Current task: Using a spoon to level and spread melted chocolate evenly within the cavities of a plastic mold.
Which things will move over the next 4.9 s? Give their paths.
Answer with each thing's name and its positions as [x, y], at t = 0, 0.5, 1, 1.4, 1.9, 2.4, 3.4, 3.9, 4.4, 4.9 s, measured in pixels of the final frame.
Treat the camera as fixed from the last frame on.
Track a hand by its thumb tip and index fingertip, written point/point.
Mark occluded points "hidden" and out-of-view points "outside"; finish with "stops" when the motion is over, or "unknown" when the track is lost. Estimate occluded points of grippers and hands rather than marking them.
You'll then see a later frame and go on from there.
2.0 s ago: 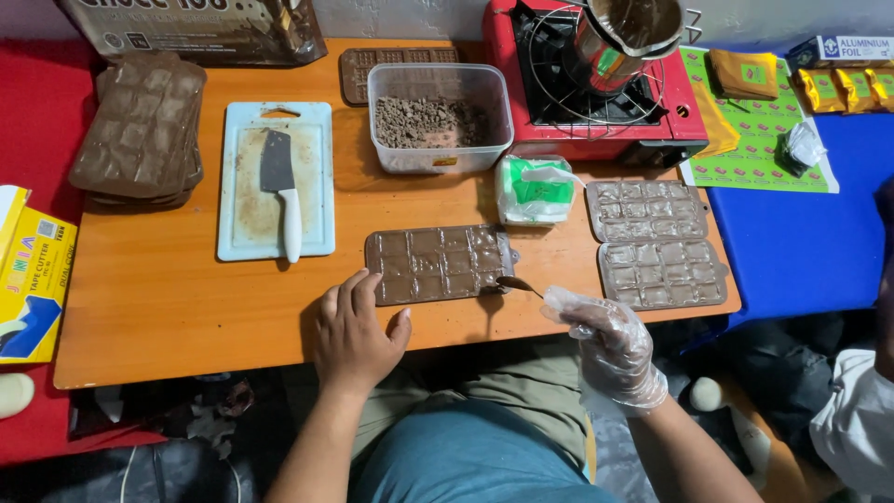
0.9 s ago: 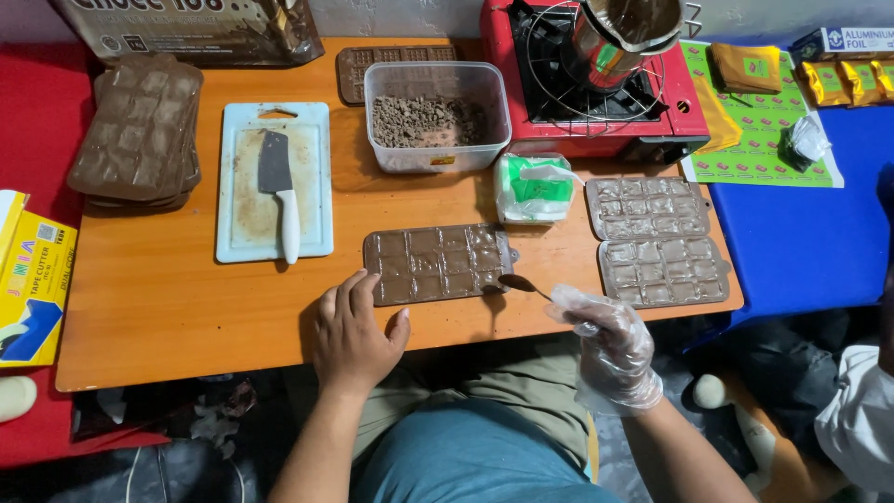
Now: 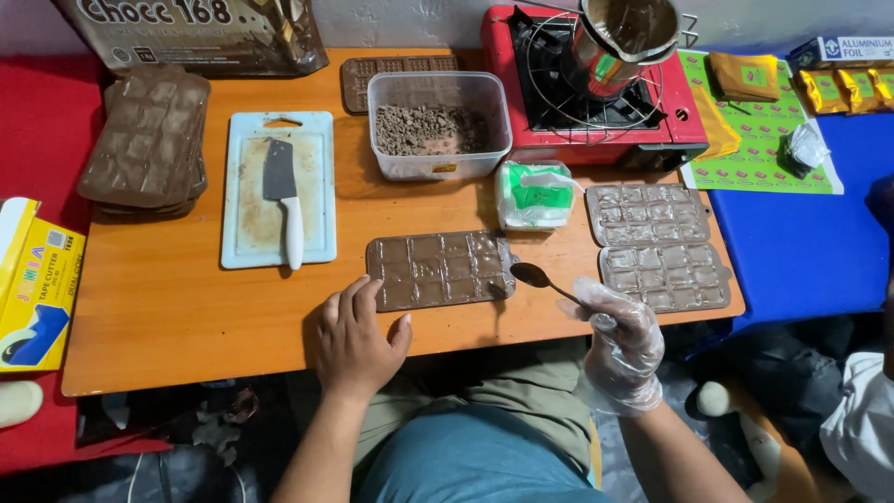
metal spoon: [553, 286] [539, 284] [540, 296] [528, 309] [501, 311] [503, 312] [497, 304] [479, 318] [522, 298] [527, 305]
right hand: [586, 302]/[584, 302] [579, 305]/[575, 302] [587, 344]/[582, 326] [579, 370]/[577, 357] [536, 378]/[528, 351] [537, 381]/[526, 354] [529, 373]/[523, 349] [513, 384]/[498, 363] [565, 361]/[556, 346] [569, 363]/[565, 349]

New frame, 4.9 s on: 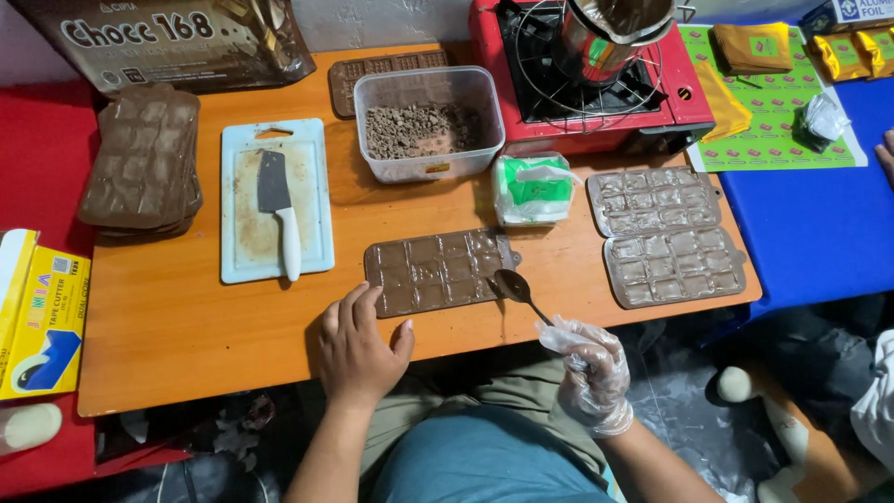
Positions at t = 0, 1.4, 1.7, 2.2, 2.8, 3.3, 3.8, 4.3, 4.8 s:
metal spoon: [529, 303] [505, 314] [540, 299] [540, 296] stops
right hand: [576, 362]/[571, 347] [557, 369]/[549, 356] [586, 357]/[588, 346] [590, 352]/[590, 351] [594, 341]/[581, 334] [589, 339]/[580, 329] [599, 348]/[586, 329] stops

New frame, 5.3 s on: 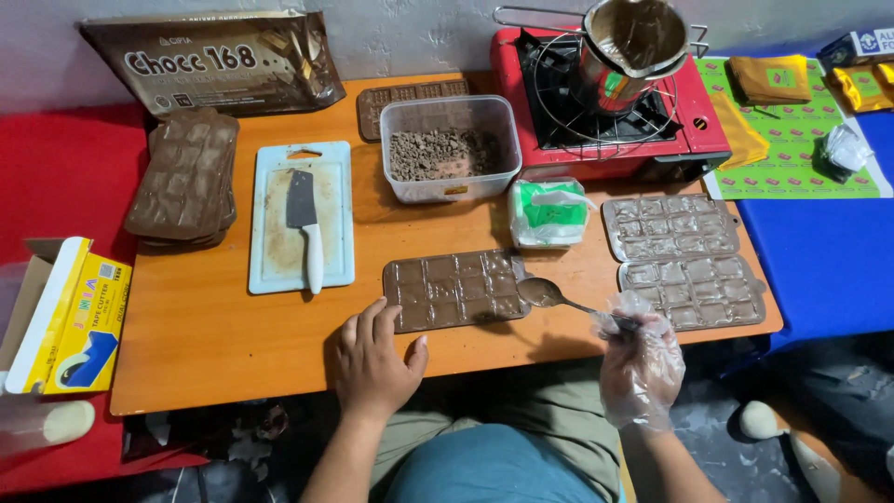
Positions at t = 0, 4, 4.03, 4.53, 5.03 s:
metal spoon: [564, 300] [658, 64] [654, 65] [662, 44] [589, 253]
left hand: [421, 340]/[397, 312] [409, 315]/[401, 307] [416, 318]/[402, 307] [421, 325]/[396, 296] [421, 325]/[397, 297]
right hand: [645, 318]/[641, 320] [739, 14]/[727, 29] [735, 14]/[722, 29] [801, 17]/[756, 37] [679, 246]/[670, 245]

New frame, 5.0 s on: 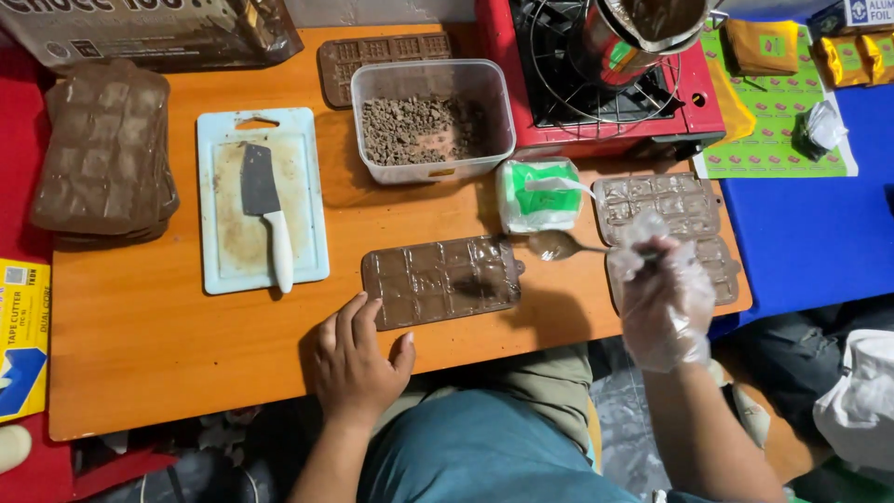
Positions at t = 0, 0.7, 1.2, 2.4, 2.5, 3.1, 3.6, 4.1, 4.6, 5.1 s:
metal spoon: [578, 247] [528, 304] [535, 305] [543, 305] [545, 301] [553, 290] [555, 286] [659, 22] stops
right hand: [671, 245]/[663, 244] [600, 326]/[586, 319] [607, 332]/[595, 329] [619, 316]/[615, 329] [632, 324]/[620, 325] [637, 317]/[622, 320] [634, 303]/[624, 302] [826, 23]/[809, 26] [720, 53]/[734, 47] [540, 259]/[561, 244]

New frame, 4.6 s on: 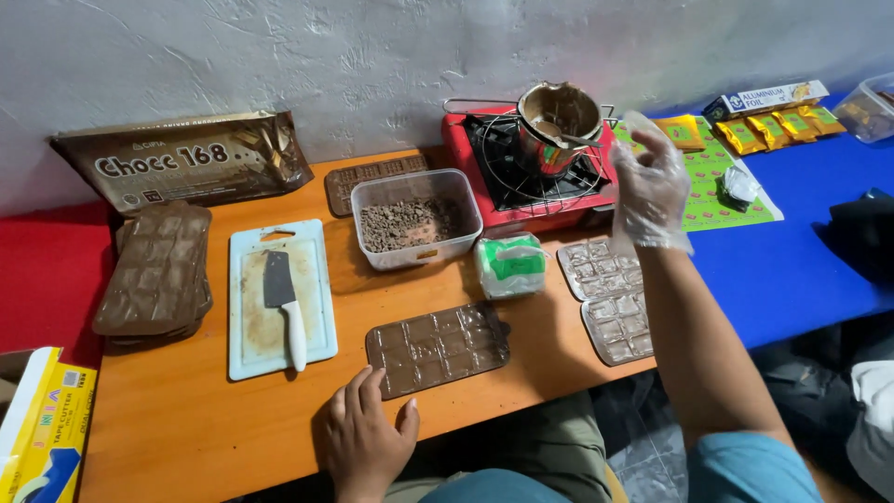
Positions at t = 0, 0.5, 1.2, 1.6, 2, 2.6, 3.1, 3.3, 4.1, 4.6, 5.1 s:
chocolate-filled brown mold: [437, 349] [437, 349] [449, 349] [482, 364] [511, 372] [512, 373] [511, 373] [514, 374] [537, 354] [542, 329] [548, 319]
green and white tissue pack: [511, 265] [511, 265] [511, 265] [511, 265] [511, 265] [513, 264] [510, 261] [487, 278] [371, 319] stops
left hand: [408, 402]/[381, 374] [410, 394]/[376, 365] [402, 360]/[380, 331] [434, 373]/[412, 340] [473, 391]/[454, 359] [491, 277]/[486, 298] [484, 275]/[487, 287] [461, 283]/[462, 296] [504, 427]/[471, 372] [539, 400]/[503, 348] [550, 387]/[518, 334]
right hand: [613, 146]/[625, 141] [522, 317]/[539, 303] [517, 378]/[523, 343] [539, 398]/[553, 381] [523, 434]/[509, 428] [504, 432]/[494, 436] [503, 423]/[494, 433] [513, 427]/[514, 438] [558, 431]/[578, 391] [580, 386]/[596, 375] [584, 389]/[598, 392]

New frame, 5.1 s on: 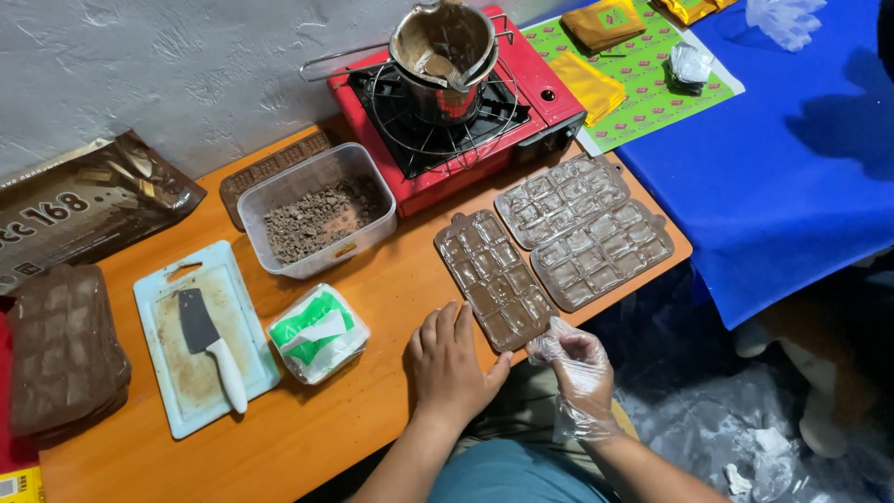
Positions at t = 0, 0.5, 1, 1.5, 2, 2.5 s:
left hand: [509, 354]/[466, 307] [504, 359]/[462, 305] [415, 394]/[379, 331] [367, 399]/[329, 368] [366, 397]/[317, 365] [364, 396]/[316, 365]
right hand: [546, 345]/[562, 343] [531, 382]/[543, 375] [413, 372]/[406, 331] [376, 379]/[385, 310] stops

